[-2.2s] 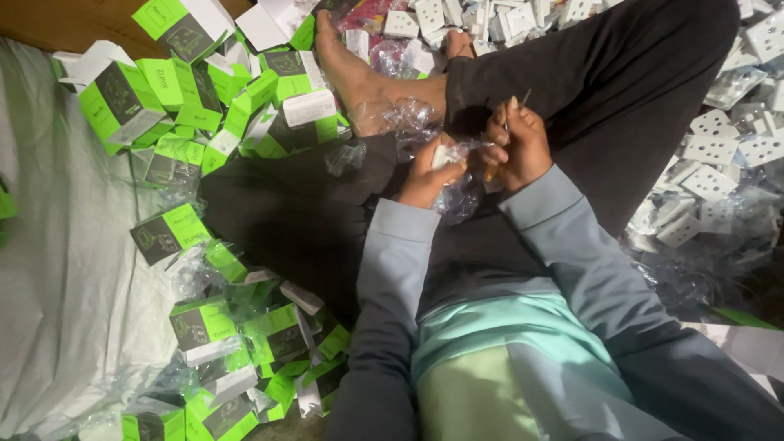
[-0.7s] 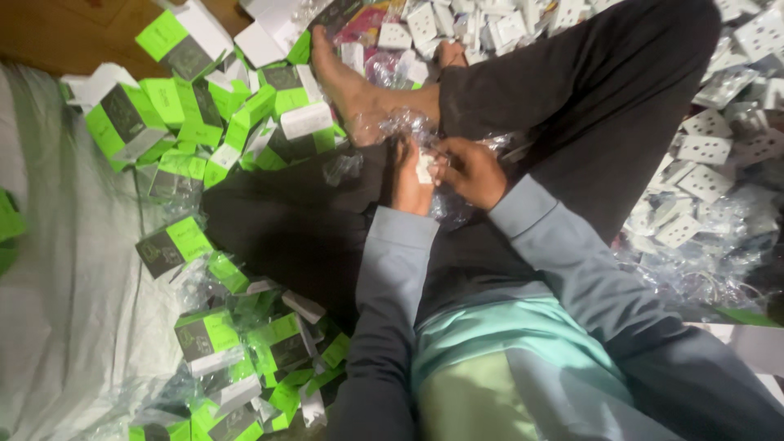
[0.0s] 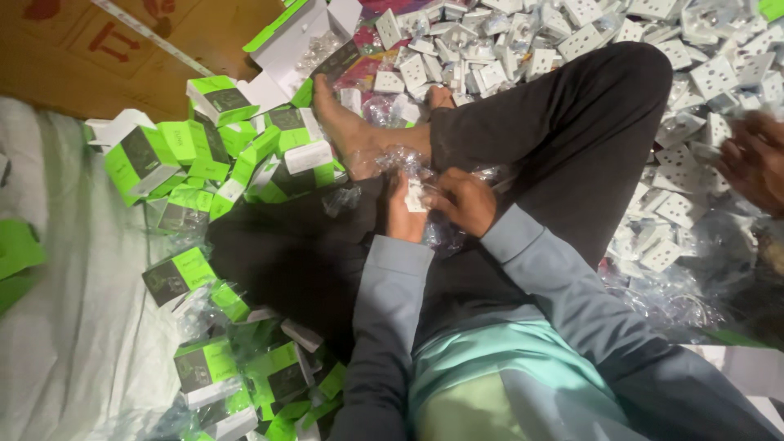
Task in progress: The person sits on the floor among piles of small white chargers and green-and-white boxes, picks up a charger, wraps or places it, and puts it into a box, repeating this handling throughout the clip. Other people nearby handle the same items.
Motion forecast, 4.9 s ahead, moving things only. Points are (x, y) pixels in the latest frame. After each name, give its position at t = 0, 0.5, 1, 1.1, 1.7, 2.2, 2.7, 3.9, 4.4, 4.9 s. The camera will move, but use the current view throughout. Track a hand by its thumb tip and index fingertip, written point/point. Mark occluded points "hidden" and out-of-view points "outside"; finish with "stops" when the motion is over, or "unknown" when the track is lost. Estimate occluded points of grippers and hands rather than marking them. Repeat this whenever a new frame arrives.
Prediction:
white socket plate: (415, 196) (423, 196) (422, 194) (423, 196) (372, 200) (378, 190) (377, 192) outside hidden hidden
left hand: (400, 174)/(409, 160) (414, 170)/(422, 162) (411, 172)/(418, 167) (408, 169)/(422, 173) (354, 196)/(352, 181) (387, 191)/(373, 176) (393, 189)/(360, 181) (429, 178)/(434, 180) (367, 181)/(353, 174) (390, 178)/(379, 170)
right hand: (430, 201)/(438, 190) (635, 242)/(686, 204) (403, 137)/(405, 127) (417, 177)/(416, 158) (442, 234)/(422, 194) (454, 190)/(440, 162) (465, 161)/(446, 147) outside (616, 160)/(636, 118) (608, 160)/(612, 141)

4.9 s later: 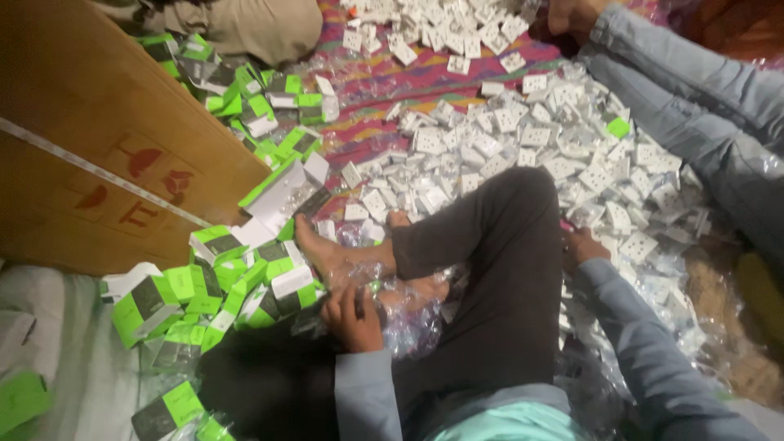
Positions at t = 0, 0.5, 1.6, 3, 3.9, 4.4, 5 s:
orange-handled screwdriver: hidden hidden hidden (449, 286) (432, 292) (418, 293) (405, 324)
white socket plate: hidden hidden (425, 276) (401, 315) (408, 310) (394, 308) (394, 326)
left hand: (366, 294)/(356, 288) (352, 296)/(353, 285) (387, 293)/(377, 282) (428, 341)/(430, 317) (401, 302)/(396, 297) (384, 298)/(390, 290) (364, 296)/(378, 303)
right hand: (554, 250)/(552, 234) (555, 237)/(564, 214) (434, 268)/(430, 278) (450, 270)/(440, 258) (425, 288)/(421, 280) (418, 299)/(411, 289) (404, 326)/(402, 320)

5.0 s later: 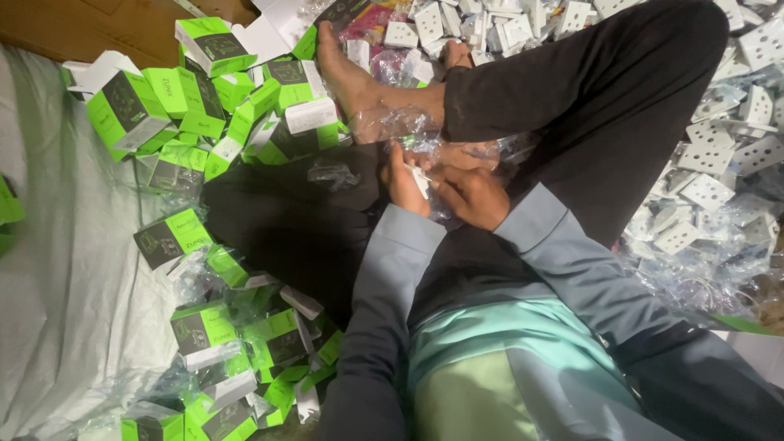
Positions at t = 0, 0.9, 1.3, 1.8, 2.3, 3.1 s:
left hand: (393, 143)/(407, 155) (396, 148)/(400, 154) (413, 162)/(418, 155) (396, 168)/(399, 163) stops

